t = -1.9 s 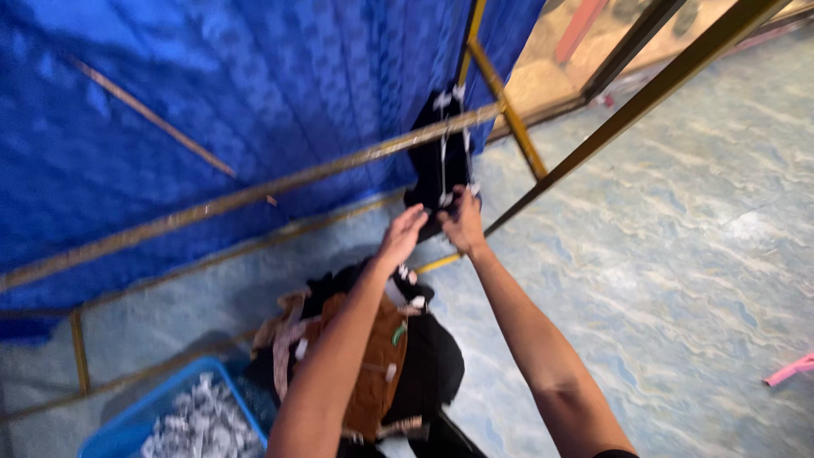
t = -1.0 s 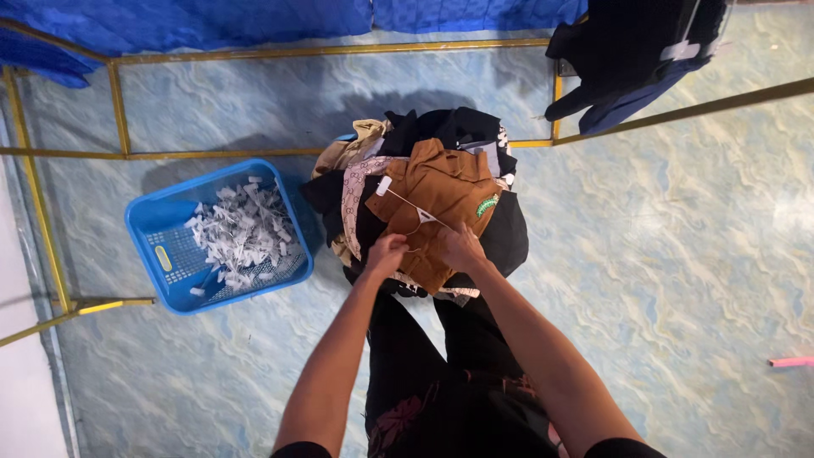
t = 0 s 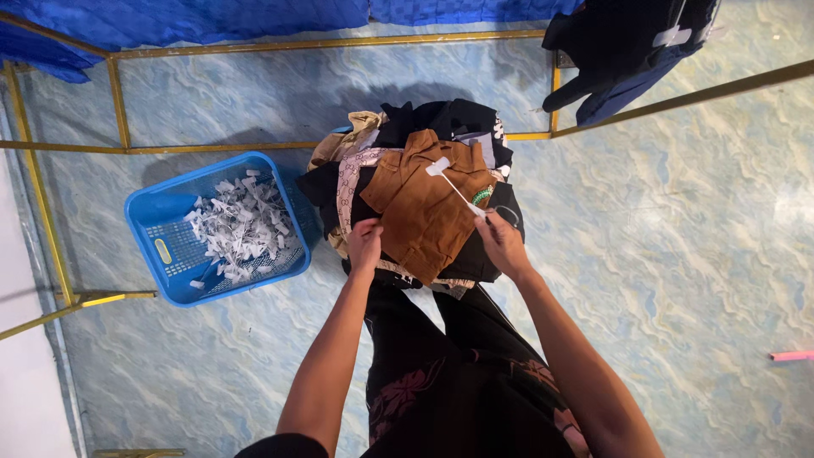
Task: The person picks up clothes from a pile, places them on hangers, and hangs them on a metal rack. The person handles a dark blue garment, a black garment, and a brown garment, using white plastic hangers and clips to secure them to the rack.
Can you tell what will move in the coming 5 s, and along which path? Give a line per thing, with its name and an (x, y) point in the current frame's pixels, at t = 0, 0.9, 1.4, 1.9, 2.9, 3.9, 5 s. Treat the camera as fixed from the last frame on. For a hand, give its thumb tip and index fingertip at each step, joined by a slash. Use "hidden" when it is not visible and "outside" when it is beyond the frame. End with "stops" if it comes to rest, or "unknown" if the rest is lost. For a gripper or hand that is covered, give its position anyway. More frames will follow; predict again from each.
brown shorts with green patch: (426, 210) (455, 197) (498, 214) (511, 228) (476, 219) (556, 241) (431, 216)
white plastic clip hanger: (476, 209) (481, 210) (549, 198) (589, 197) (635, 202) (682, 199) (499, 189)
left hand: (383, 223)/(375, 218) (449, 219)/(440, 205) (518, 226)/(488, 172) (517, 240)/(507, 163) (389, 236)/(382, 226) (542, 230)/(547, 207) (469, 245)/(464, 212)
right hand: (478, 222)/(478, 222) (455, 247)/(470, 225) (502, 251)/(519, 213) (548, 234)/(576, 226) (589, 231)/(614, 212) (646, 237)/(669, 237) (486, 231)/(505, 215)

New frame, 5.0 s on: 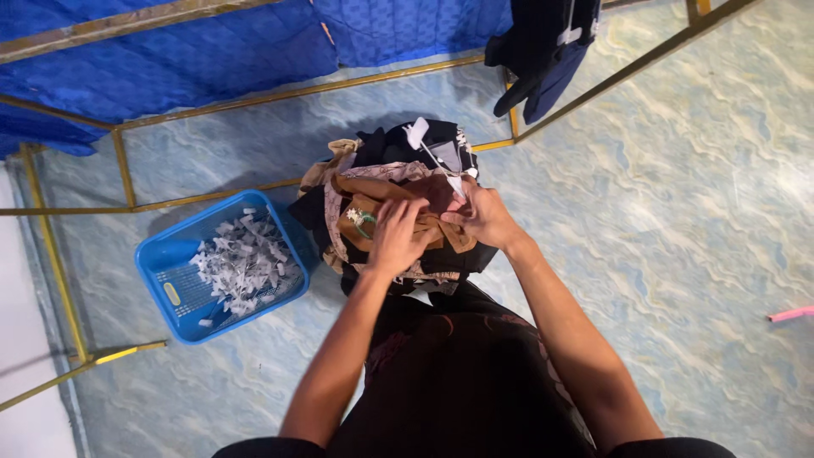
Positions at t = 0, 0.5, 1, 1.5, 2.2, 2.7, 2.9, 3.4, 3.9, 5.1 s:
brown shorts with green patch: (404, 216) (393, 224) (404, 222) (408, 230) (432, 239) (451, 217) (449, 219) (459, 222) (452, 215) (459, 243)
white plastic clip hanger: (454, 182) (447, 195) (485, 177) (465, 173) (487, 181) (483, 194) (496, 199) (505, 203) (501, 202) (527, 169)
left hand: (431, 229)/(423, 202) (429, 236)/(433, 217) (403, 246)/(398, 241) (399, 244)/(387, 239) (439, 206)/(428, 196) (451, 206)/(457, 198) (452, 196)/(451, 189) (449, 197)/(458, 193) (452, 200)/(461, 194) (467, 230)/(465, 212)
right hand: (446, 217)/(459, 201) (458, 216)/(462, 199) (472, 211)/(476, 195) (449, 197)/(462, 194) (473, 222)/(486, 206) (471, 225)/(477, 205) (470, 225)/(468, 205) (473, 227)/(473, 208) (469, 222)/(479, 195) (487, 214)/(512, 203)

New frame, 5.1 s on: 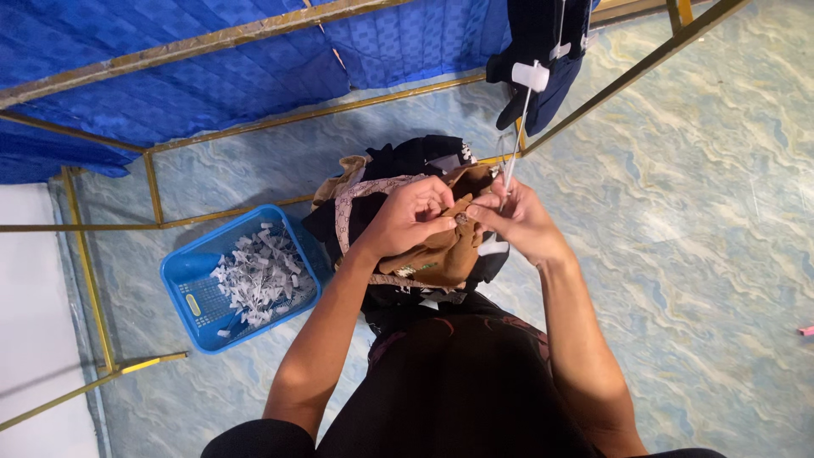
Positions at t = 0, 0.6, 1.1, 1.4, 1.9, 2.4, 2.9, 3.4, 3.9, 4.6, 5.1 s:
brown shorts with green patch: (448, 239) (444, 223) (435, 226) (428, 225) (437, 217) (430, 219) (432, 215) (421, 205) (419, 208) (418, 218) (432, 217)
white plastic clip hanger: (510, 168) (496, 175) (461, 194) (483, 197) (523, 209) (524, 209) (546, 165) (549, 163) (538, 171) (511, 189) (496, 169)
left hand: (455, 226)/(452, 209) (448, 230)/(442, 197) (385, 225)/(397, 202) (357, 211)/(362, 200) (376, 206)/(364, 185) (357, 207)/(362, 186) (336, 200)/(338, 195) (303, 189)/(318, 181) (319, 175)/(314, 186) (394, 224)/(366, 146) (386, 227)/(439, 158)
right hand: (474, 212)/(498, 200) (465, 217)/(471, 183) (453, 230)/(469, 209) (476, 236)/(480, 215) (506, 235)/(531, 205) (514, 227)/(524, 219) (523, 196)/(540, 191) (520, 198)/(549, 190) (507, 213)/(524, 203) (487, 229)/(505, 223) (466, 209)/(478, 196)

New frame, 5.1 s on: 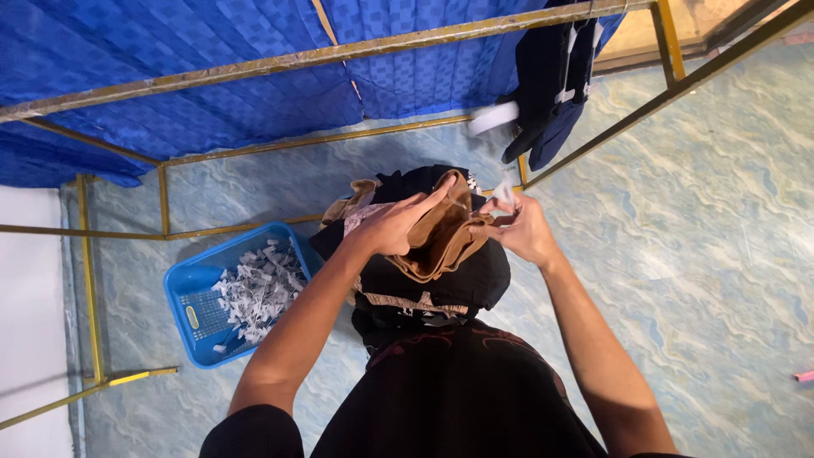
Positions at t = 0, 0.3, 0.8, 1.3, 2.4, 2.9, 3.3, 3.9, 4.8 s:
brown shorts with green patch: (443, 234) (445, 237) (452, 236) (469, 228) (448, 223) (454, 217) (448, 229) (433, 218) (426, 221)
white plastic clip hanger: (505, 192) (537, 179) (529, 178) (557, 168) (558, 174) (580, 179) (568, 189) (471, 196) (457, 201)
left hand: (398, 242)/(452, 180) (402, 253)/(458, 198) (401, 247)/(447, 228) (428, 256)/(416, 245) (420, 243)/(406, 223) (387, 230)/(374, 216) (363, 241)/(373, 232) (438, 180)/(435, 174) (450, 170)/(457, 161)
right hand: (475, 229)/(487, 216) (484, 221)/(509, 197) (488, 221)/(509, 203) (511, 208)/(541, 197) (514, 204)/(548, 203) (537, 202)/(558, 205) (531, 210)/(544, 207) (480, 216)/(482, 228) (444, 199)/(449, 184)

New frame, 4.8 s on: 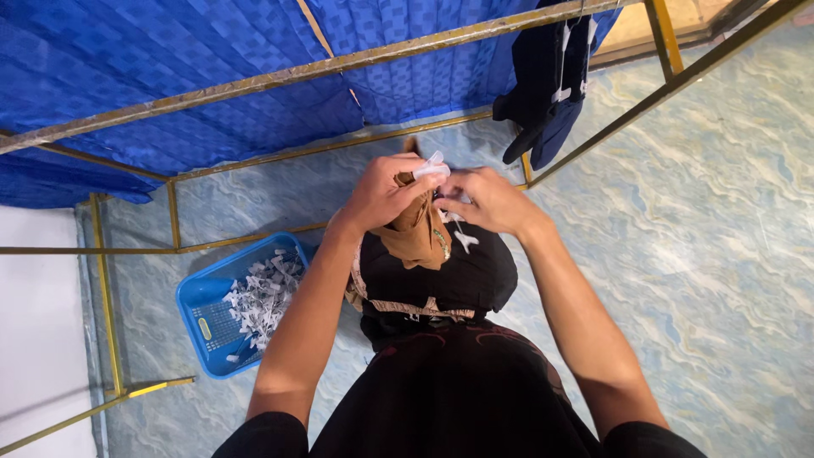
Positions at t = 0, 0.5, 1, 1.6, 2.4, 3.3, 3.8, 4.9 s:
brown shorts with green patch: (417, 229) (407, 225) (412, 223) (412, 213) (406, 228) (410, 233) (412, 235) (397, 235)
white plastic clip hanger: (449, 207) (479, 207) (479, 204) (471, 171) (460, 172) (459, 175) (458, 174) (430, 198)
left hand: (439, 177)/(447, 167) (396, 216)/(409, 188) (384, 200)/(396, 189) (372, 195)/(378, 202) (392, 207)/(387, 203) (405, 209)/(400, 195) (414, 210)/(401, 201) (364, 225)/(365, 202)
right hand: (437, 205)/(442, 189) (459, 197)/(451, 137) (471, 158)/(446, 142) (453, 165)/(447, 144) (419, 204)/(413, 182) (423, 206)/(419, 190) (420, 211)/(418, 193) (412, 221)/(389, 198)

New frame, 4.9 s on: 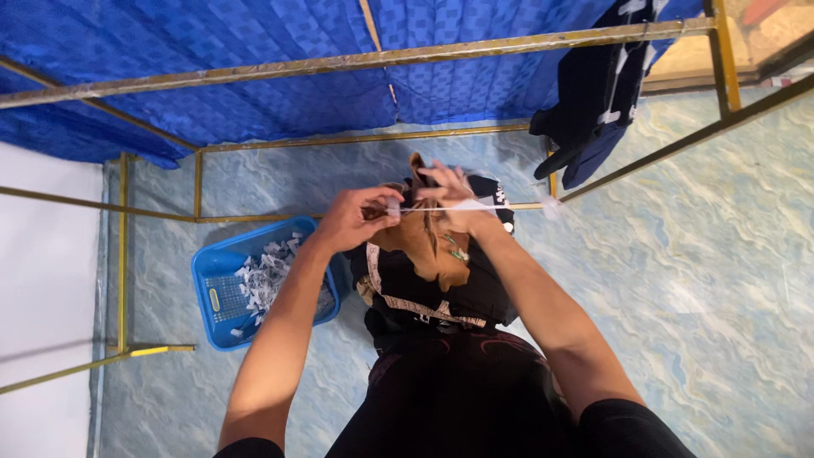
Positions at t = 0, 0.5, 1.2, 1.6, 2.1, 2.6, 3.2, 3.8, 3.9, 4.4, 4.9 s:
brown shorts with green patch: (426, 237) (431, 229) (454, 221) (459, 224) (458, 232) (478, 221) (532, 235) (540, 234) (537, 233) (524, 235) (515, 237)
white plastic clip hanger: (468, 205) (431, 185) (438, 189) (448, 197) (458, 202) (472, 195) (511, 197) (499, 209) (499, 209) (478, 228) (504, 208)
left hand: (398, 221)/(402, 199) (361, 213)/(365, 191) (377, 217)/(382, 194) (385, 219)/(390, 199) (393, 221)/(401, 208) (416, 224)/(414, 209) (516, 207)/(534, 184) (525, 201)/(531, 186) (526, 202)/(534, 186) (532, 206)/(537, 190) (528, 205)/(521, 163)
right hand: (440, 224)/(421, 198) (485, 227)/(490, 210) (530, 196)/(520, 161) (520, 215)/(525, 178) (534, 210)/(544, 192) (540, 208)/(556, 206) (556, 244)/(561, 202) (559, 214)/(562, 190) (556, 215)/(561, 191) (549, 210)/(558, 193) (535, 222)/(544, 208)

